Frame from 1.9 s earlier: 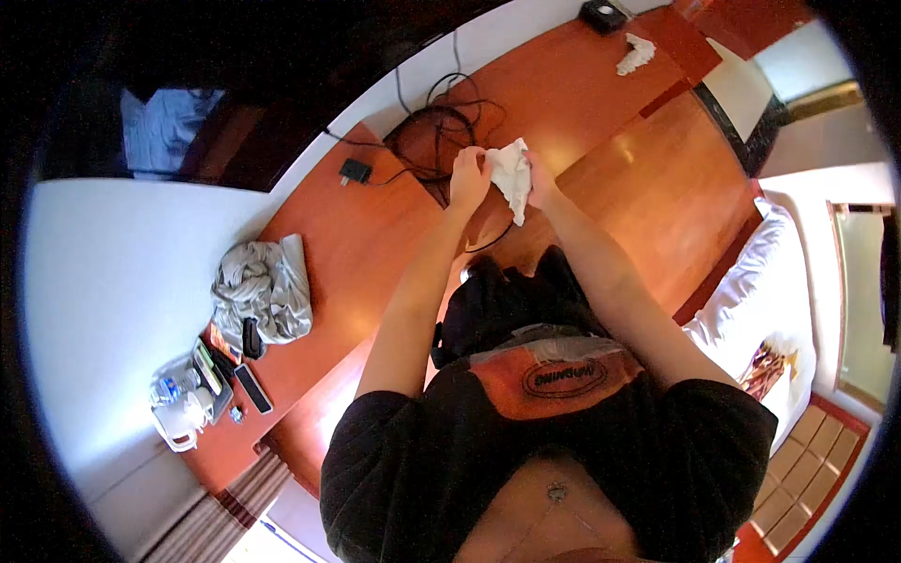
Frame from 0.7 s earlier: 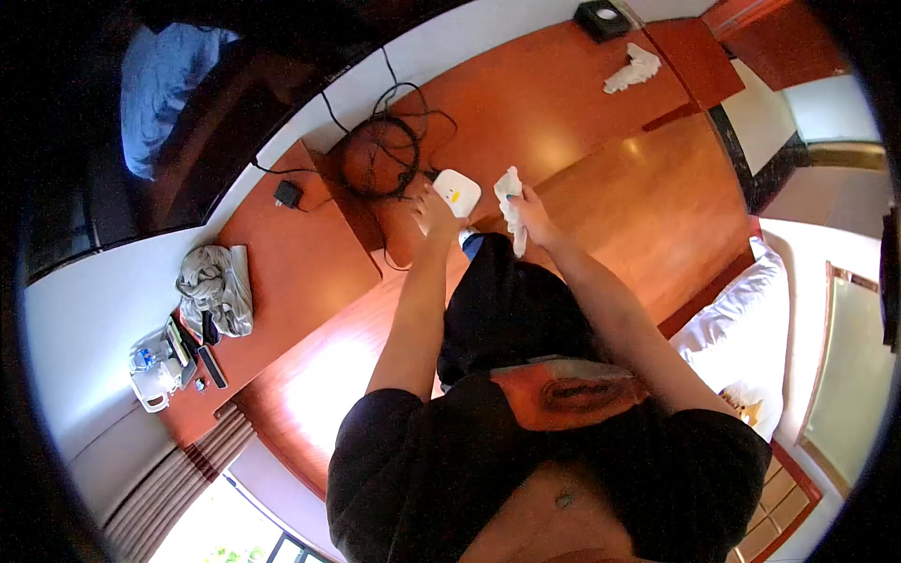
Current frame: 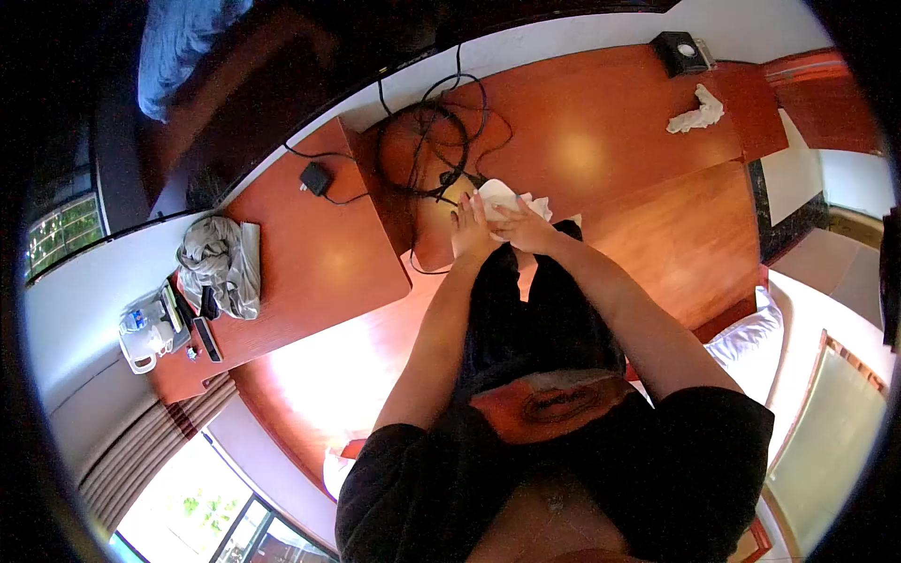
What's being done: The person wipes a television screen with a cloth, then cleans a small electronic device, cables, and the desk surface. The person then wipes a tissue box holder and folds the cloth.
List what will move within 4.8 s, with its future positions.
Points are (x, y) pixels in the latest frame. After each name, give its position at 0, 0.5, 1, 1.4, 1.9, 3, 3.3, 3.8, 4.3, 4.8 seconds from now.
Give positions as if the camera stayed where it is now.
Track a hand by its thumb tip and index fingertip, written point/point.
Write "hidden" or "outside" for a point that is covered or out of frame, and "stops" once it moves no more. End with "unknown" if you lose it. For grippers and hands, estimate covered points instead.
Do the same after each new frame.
white cleaning cloth: (535, 208) (616, 123) (683, 7) outside outside hidden hidden outside outside outside
left hand: (503, 235)/(473, 193) (569, 167)/(558, 134) (688, 52)/(696, 39) (720, 40)/(731, 31) unknown
right hand: (512, 240)/(497, 234) (625, 125)/(619, 111) (700, 1)/outside outside outside unknown

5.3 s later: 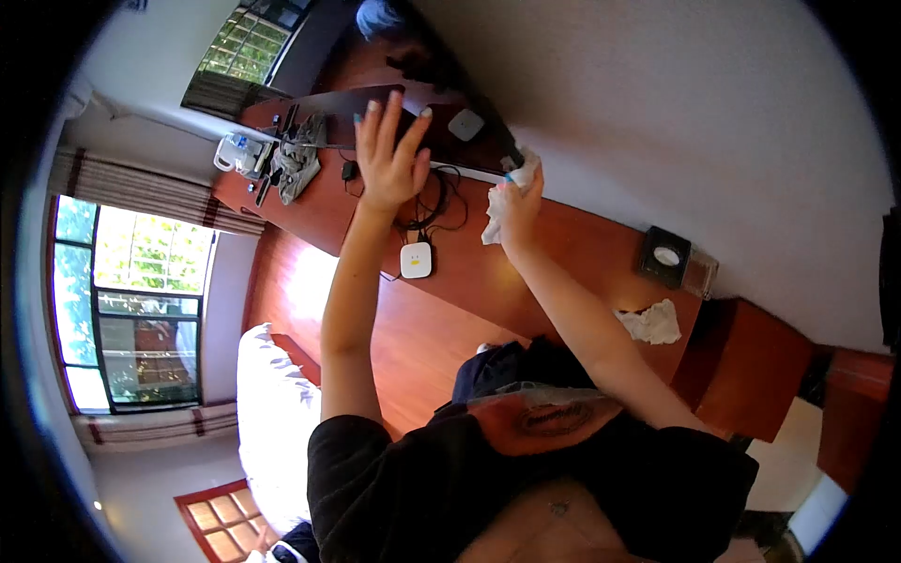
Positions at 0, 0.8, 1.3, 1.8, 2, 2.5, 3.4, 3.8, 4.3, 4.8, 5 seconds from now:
white cleaning cloth: (507, 197) (342, 242) (305, 265) (280, 210) (290, 189) (271, 132) (176, 116) (242, 123) (269, 134) (303, 157) (313, 158)
left hand: (425, 144)/(427, 113) (320, 242)/(328, 236) (289, 261)/(297, 252) (272, 205)/(277, 199) (283, 185)/(284, 180) (270, 136)/(276, 133) (186, 115)/(171, 116) (250, 130)/(238, 124) (275, 143)/(266, 139) (297, 152)/(300, 143) (304, 148)/(311, 143)
right hand: (507, 188)/(524, 162) (349, 231)/(340, 227) (313, 246)/(311, 250) (292, 190)/(293, 191) (300, 171)/(300, 172) (307, 148)/(312, 146) (302, 148)/(307, 147) (303, 151)/(308, 150) (314, 177)/(317, 175) (324, 198)/(329, 195) (329, 201)/(333, 198)

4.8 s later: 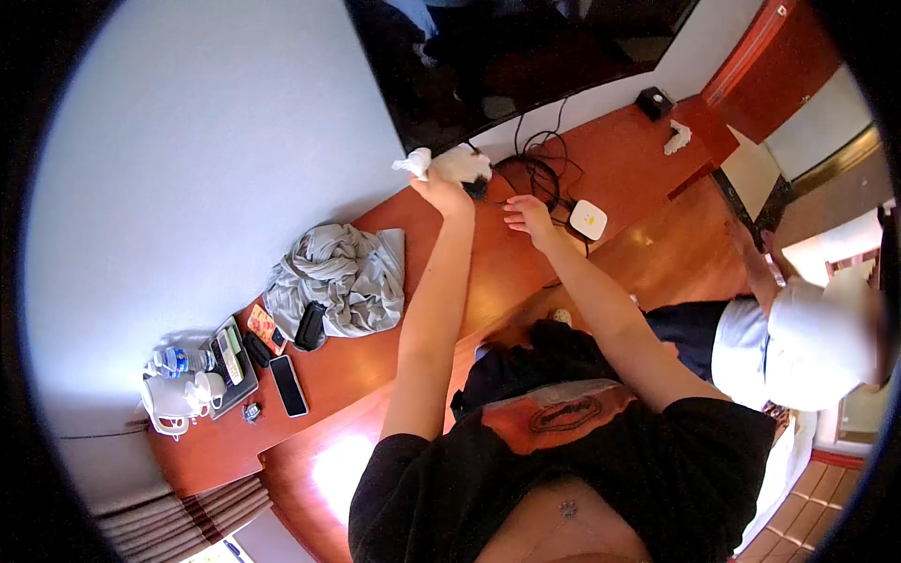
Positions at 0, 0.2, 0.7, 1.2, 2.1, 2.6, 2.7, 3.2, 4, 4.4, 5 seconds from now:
white cleaning cloth: (450, 165) (463, 161) (534, 126) (525, 127) (573, 105) (622, 89) (628, 85) (672, 69) outside outside outside
left hand: (431, 166)/(418, 159) (435, 158)/(434, 152) (511, 119)/(520, 112) (486, 139)/(493, 125) (547, 108)/(552, 93) (603, 83)/(608, 77) (613, 80)/(618, 75) (641, 73)/(641, 78) outside outside outside
right hand: (516, 201)/(510, 201) (524, 200)/(518, 200) (579, 137)/(555, 143) (546, 111)/(536, 111) (591, 97)/(577, 92) (636, 84)/(623, 80) (643, 82)/(628, 79) (686, 70)/(675, 64) outside outside outside

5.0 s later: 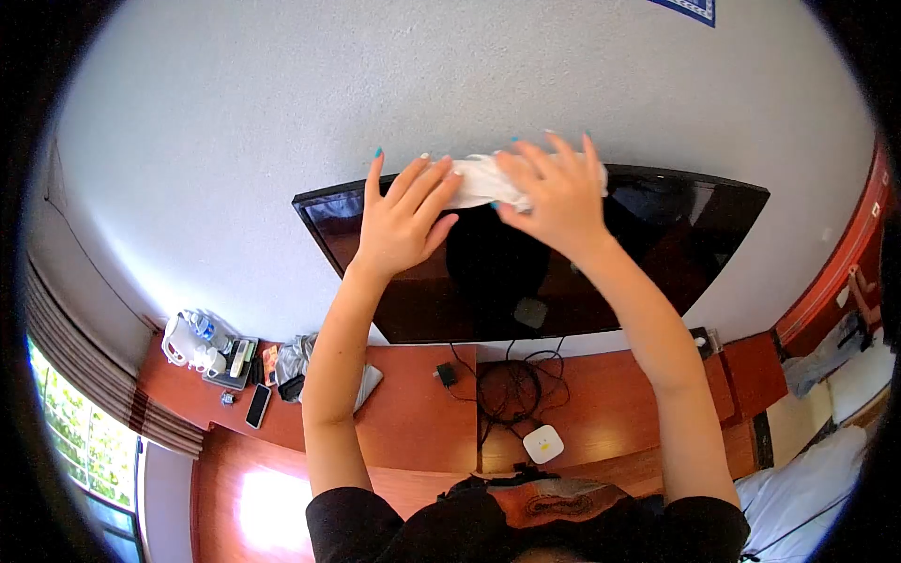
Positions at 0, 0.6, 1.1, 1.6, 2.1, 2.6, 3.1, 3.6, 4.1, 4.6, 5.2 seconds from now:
white cleaning cloth: (496, 180) (357, 185) (305, 199) (422, 362) (541, 470) (616, 500) (644, 452) (631, 422) (658, 432) (664, 430) (668, 456)
left hand: (448, 210)/(456, 173) (305, 218)/(295, 198) (276, 259)/(263, 232) (393, 362)/(400, 350) (544, 453)/(539, 430) (607, 481)/(605, 479) (635, 428)/(635, 427) (602, 400)/(603, 406) (640, 414)/(617, 408) (656, 443)/(651, 435) (677, 430)/(685, 422)
right hand: (505, 202)/(508, 157) (367, 187)/(379, 172) (291, 245)/(294, 237) (393, 382)/(397, 368) (560, 459)/(553, 450) (640, 504)/(636, 490) (660, 455)/(655, 451) (664, 424)/(657, 424) (678, 407)/(665, 407) (682, 424)/(676, 416) (666, 458)/(654, 455)

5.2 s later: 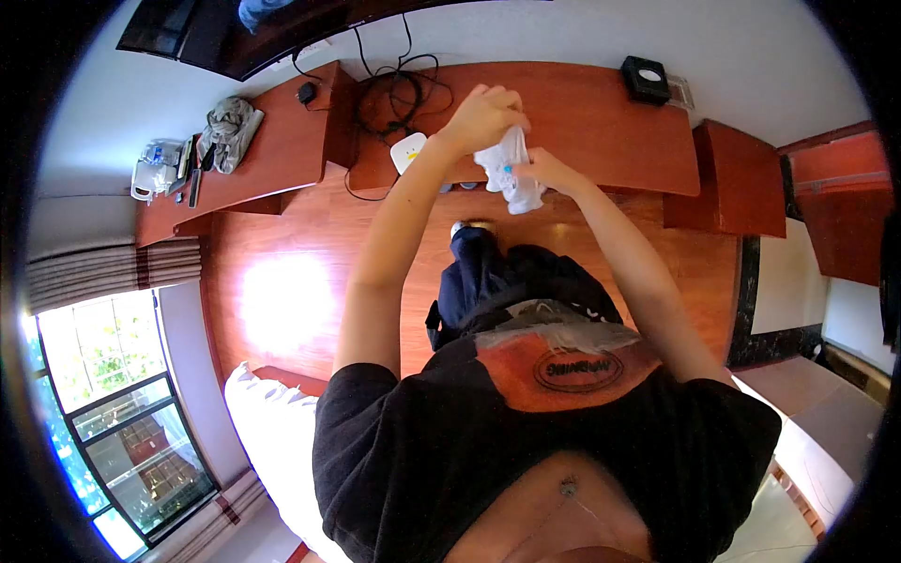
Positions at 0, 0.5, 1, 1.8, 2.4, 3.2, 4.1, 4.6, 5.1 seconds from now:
white cleaning cloth: (510, 169) (521, 170) (512, 179) (511, 177) (502, 166) (512, 180) (472, 190) (422, 150) (427, 134)
left hand: (510, 124)/(527, 117) (483, 147)/(523, 162) (480, 152)/(484, 149) (476, 168)/(469, 159) (528, 171)/(525, 161) (499, 152)/(506, 148) (458, 192)/(449, 181) (402, 157)/(392, 143) (409, 174)/(385, 145)
right hand: (511, 174)/(505, 170) (551, 123)/(522, 119) (552, 183)/(539, 174) (558, 168)/(559, 162) (517, 148)/(506, 150) (558, 140)/(528, 162) (483, 179)/(484, 169) (430, 132)/(441, 111) (411, 157)/(413, 131)

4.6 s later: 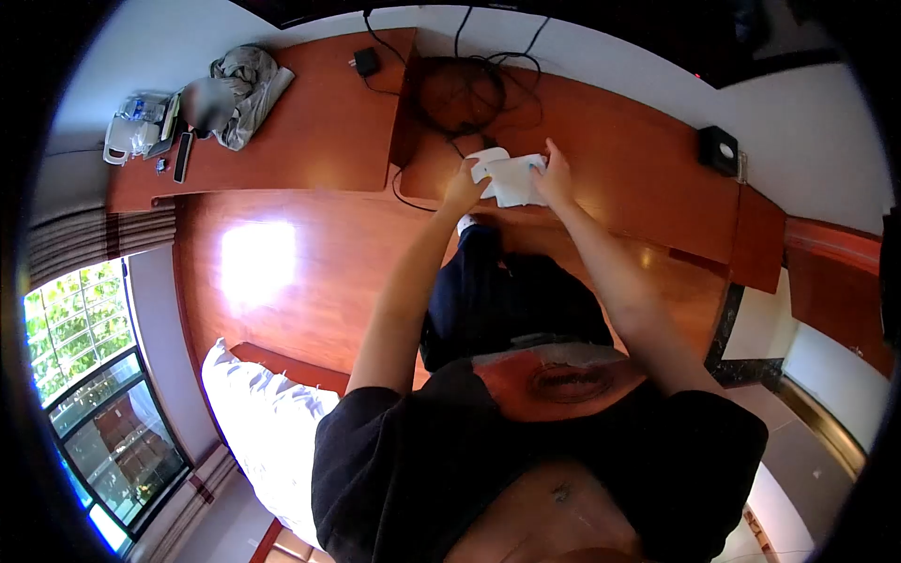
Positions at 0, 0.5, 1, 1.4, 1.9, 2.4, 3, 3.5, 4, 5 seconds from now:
white cleaning cloth: (517, 180) (516, 156) (489, 157) (515, 172) (517, 194) (543, 200) (521, 139) (489, 112) (474, 120) (510, 114)
small white set-top box with black underside: (487, 167) (484, 173) (474, 183) (495, 183) (516, 180) (525, 179) (483, 130) (477, 147) (462, 140) (481, 129)
left hand: (489, 181)/(475, 158) (485, 196)/(461, 154) (475, 193)/(458, 161) (479, 196)/(471, 155) (495, 200)/(481, 154) (529, 206)/(519, 153) (467, 123)/(486, 115) (458, 136)/(480, 130) (453, 127)/(478, 121) (466, 112)/(494, 114)
right hand: (533, 164)/(549, 141) (490, 176)/(500, 147) (477, 197)/(463, 175) (516, 211)/(496, 197) (507, 201)/(494, 192) (552, 196)/(546, 184) (523, 155)/(528, 127) (493, 116)/(487, 112) (456, 152)/(445, 126) (500, 129)/(514, 108)

